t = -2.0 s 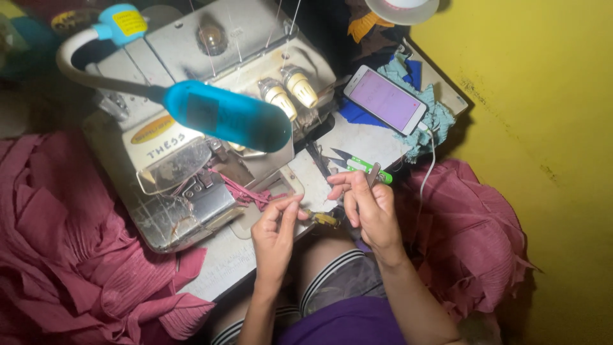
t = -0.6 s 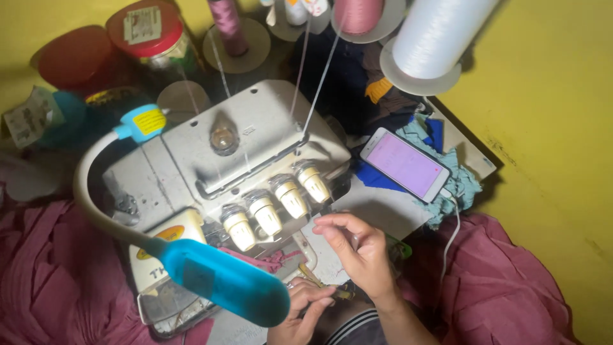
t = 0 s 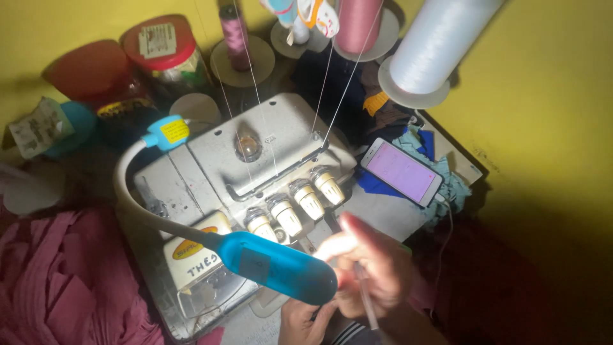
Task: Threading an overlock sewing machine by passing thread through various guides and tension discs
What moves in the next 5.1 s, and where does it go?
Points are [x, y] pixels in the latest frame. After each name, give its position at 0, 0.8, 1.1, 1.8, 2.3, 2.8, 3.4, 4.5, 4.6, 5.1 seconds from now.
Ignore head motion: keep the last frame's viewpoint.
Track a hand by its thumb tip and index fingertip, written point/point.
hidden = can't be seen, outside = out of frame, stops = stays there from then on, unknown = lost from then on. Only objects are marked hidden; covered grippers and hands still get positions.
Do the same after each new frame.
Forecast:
metal tweezers: [366, 297] [309, 338] [329, 330] [359, 316] [400, 278] [434, 343] [433, 319] [410, 309] stops
blue gooseneck clip lamp: [277, 267] [254, 267] outside outside stops
white thread strand: hidden hidden hidden [326, 276] [353, 284] outside [319, 306] [325, 303] stops
right hand: [334, 269]/[349, 220] [263, 316]/[299, 246] outside/[229, 328] [327, 297]/[323, 278] [365, 283]/[354, 281] outside [413, 322]/[415, 316] [388, 306]/[394, 303] stops

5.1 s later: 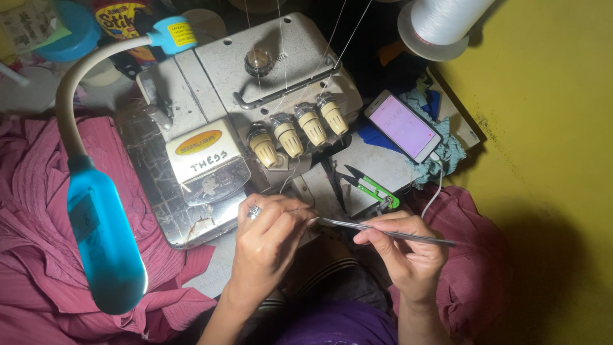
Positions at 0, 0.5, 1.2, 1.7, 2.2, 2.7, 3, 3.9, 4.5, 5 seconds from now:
metal tweezers: [388, 232] [427, 191] [366, 116] [361, 114] [429, 179] hidden hidden [361, 171] [358, 199] hidden
white thread strand: [314, 218] [329, 177] [320, 157] [319, 155] [336, 215] [254, 211] [250, 204] [284, 245] [312, 239] [322, 230]
sewing machine's hinged front cover: [285, 172] [285, 172] [285, 172] [285, 172] [285, 172] [292, 174] [290, 183] [311, 191] stops
left hand: [307, 219]/[309, 217] [299, 214]/[299, 196] [300, 167]/[303, 169] [293, 168]/[300, 172] [336, 248]/[344, 249] [238, 232]/[240, 235] [226, 221]/[228, 226] [279, 260]/[279, 262] [306, 256]/[302, 257] [302, 234]/[331, 207]
right hand: [368, 232]/[377, 226] [399, 173]/[410, 174] [326, 140]/[336, 130] [335, 136]/[339, 129] [439, 164]/[408, 177] [260, 187]/[272, 198] [274, 176]/[285, 187] [342, 171]/[352, 155] [329, 192]/[320, 193] [312, 229]/[306, 225]

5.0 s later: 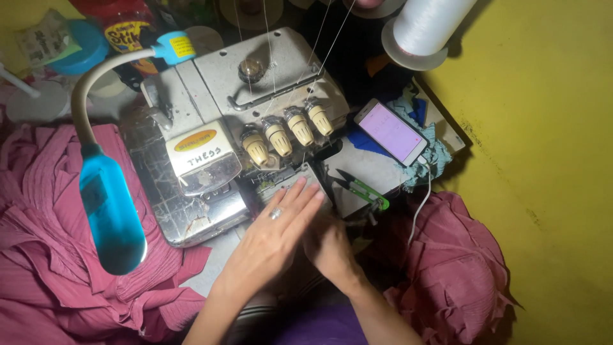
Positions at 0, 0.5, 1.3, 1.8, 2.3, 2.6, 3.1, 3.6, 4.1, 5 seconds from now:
metal tweezers: hidden hidden [358, 208] [345, 219] [360, 211] [378, 213] [362, 208] [360, 210] [354, 230] [374, 227]
white thread strand: [313, 224] [322, 216] [322, 215] [313, 218] [314, 209] [314, 207] [322, 208] [327, 208] [319, 233] [327, 230]
left hand: [293, 225]/[318, 197] [308, 223]/[314, 206] [308, 219]/[308, 216] [287, 218]/[310, 191] [301, 207]/[296, 212] [300, 205]/[293, 211] [308, 205]/[304, 214] [313, 211]/[307, 217] [310, 236]/[307, 237] [317, 233]/[314, 232]
right hand: [304, 225]/[298, 221] [338, 224]/[333, 221] [339, 203]/[348, 235] [318, 212]/[326, 232] [315, 217]/[318, 209] [412, 195]/[352, 186] [350, 206]/[329, 229] [330, 202]/[335, 229] [324, 232]/[326, 242] [335, 236]/[331, 221]

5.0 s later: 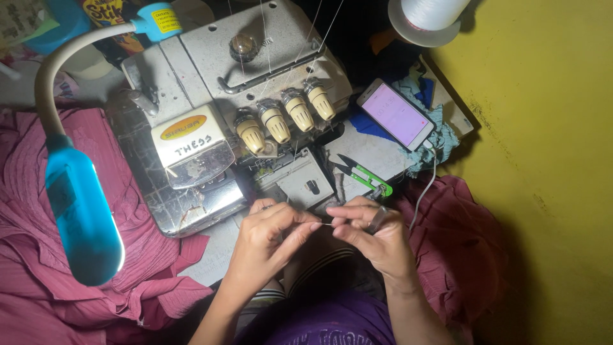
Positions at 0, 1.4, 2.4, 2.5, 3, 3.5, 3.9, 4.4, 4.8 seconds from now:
metal tweezers: [376, 220] [403, 214] [381, 235] [379, 233] [388, 227] [409, 207] [338, 170] stops
white thread strand: [327, 224] [313, 221] [317, 216] [318, 216] [319, 217] [333, 162] [305, 141] [308, 138] [310, 138]
left hand: [316, 228]/[313, 227] [304, 218]/[299, 218] [300, 211]/[304, 213] [299, 212]/[305, 212] [306, 212]/[313, 192] [248, 212]/[265, 201] [251, 210]/[254, 200] [253, 201]/[256, 195] [254, 200]/[258, 194]
right hand: [335, 230]/[330, 214] [422, 209]/[386, 208] [355, 232]/[356, 225] [355, 231]/[356, 225] [362, 225]/[363, 220] [392, 197]/[395, 209] [328, 168]/[331, 167] [326, 158]/[329, 158] [325, 160]/[329, 160]

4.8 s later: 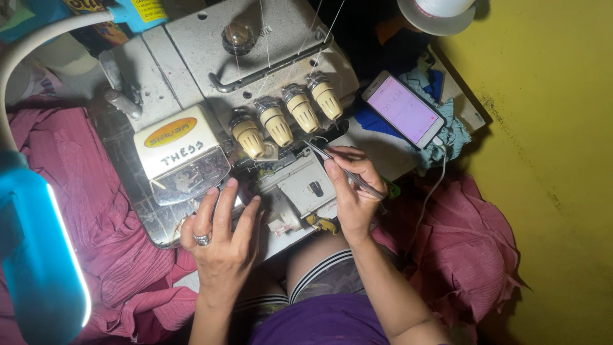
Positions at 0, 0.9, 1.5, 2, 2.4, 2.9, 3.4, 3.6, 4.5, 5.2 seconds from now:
metal tweezers: [346, 172] [350, 170] [349, 171] [350, 172] [347, 177] [362, 177] stops
left hand: [253, 208]/[257, 201] [255, 207]/[257, 202] [255, 208]/[258, 203] [255, 209]/[257, 202] [255, 208]/[257, 202] [295, 205]/[291, 187] [309, 185]/[308, 146] [308, 186]/[298, 152] [303, 185]/[306, 150] [305, 195]/[308, 174]
right hand: [330, 162]/[335, 163] [336, 163]/[341, 163] [334, 162]/[337, 162] [334, 161]/[337, 161] [329, 164]/[335, 166] [353, 171]/[358, 172] [355, 169]/[362, 170] [356, 167]/[362, 169] [351, 171]/[358, 173] [350, 170]/[358, 171]

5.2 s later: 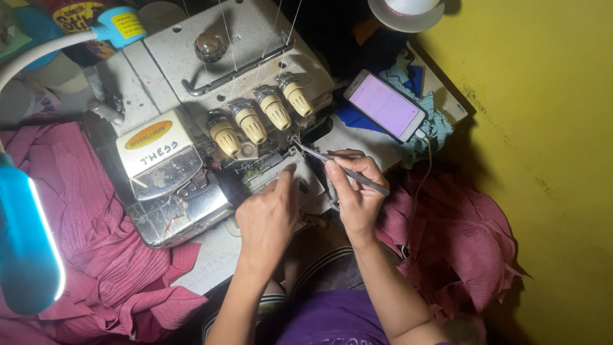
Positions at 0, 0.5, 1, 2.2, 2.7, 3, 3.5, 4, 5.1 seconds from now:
metal tweezers: [343, 169] [347, 172] [349, 174] [340, 173] [380, 187] [338, 170] hidden hidden [325, 215]
white thread strand: [295, 140] [302, 138] [304, 145] [286, 161] [307, 199] [318, 226] [309, 221] [300, 216] [303, 202]
left hand: [290, 189]/[291, 169] [288, 173]/[279, 143] [289, 188]/[289, 169] [285, 181]/[276, 169] [297, 206]/[296, 217] [319, 254]/[319, 258] [307, 244]/[325, 213] [297, 253]/[299, 253] [282, 226]/[291, 204]
right hand: [328, 162]/[336, 163] [332, 163]/[339, 165] [334, 165]/[340, 166] [334, 171]/[340, 170] [351, 189]/[340, 186] [314, 174]/[297, 175] [318, 239]/[323, 244] [317, 213]/[316, 216] [302, 209]/[308, 225]

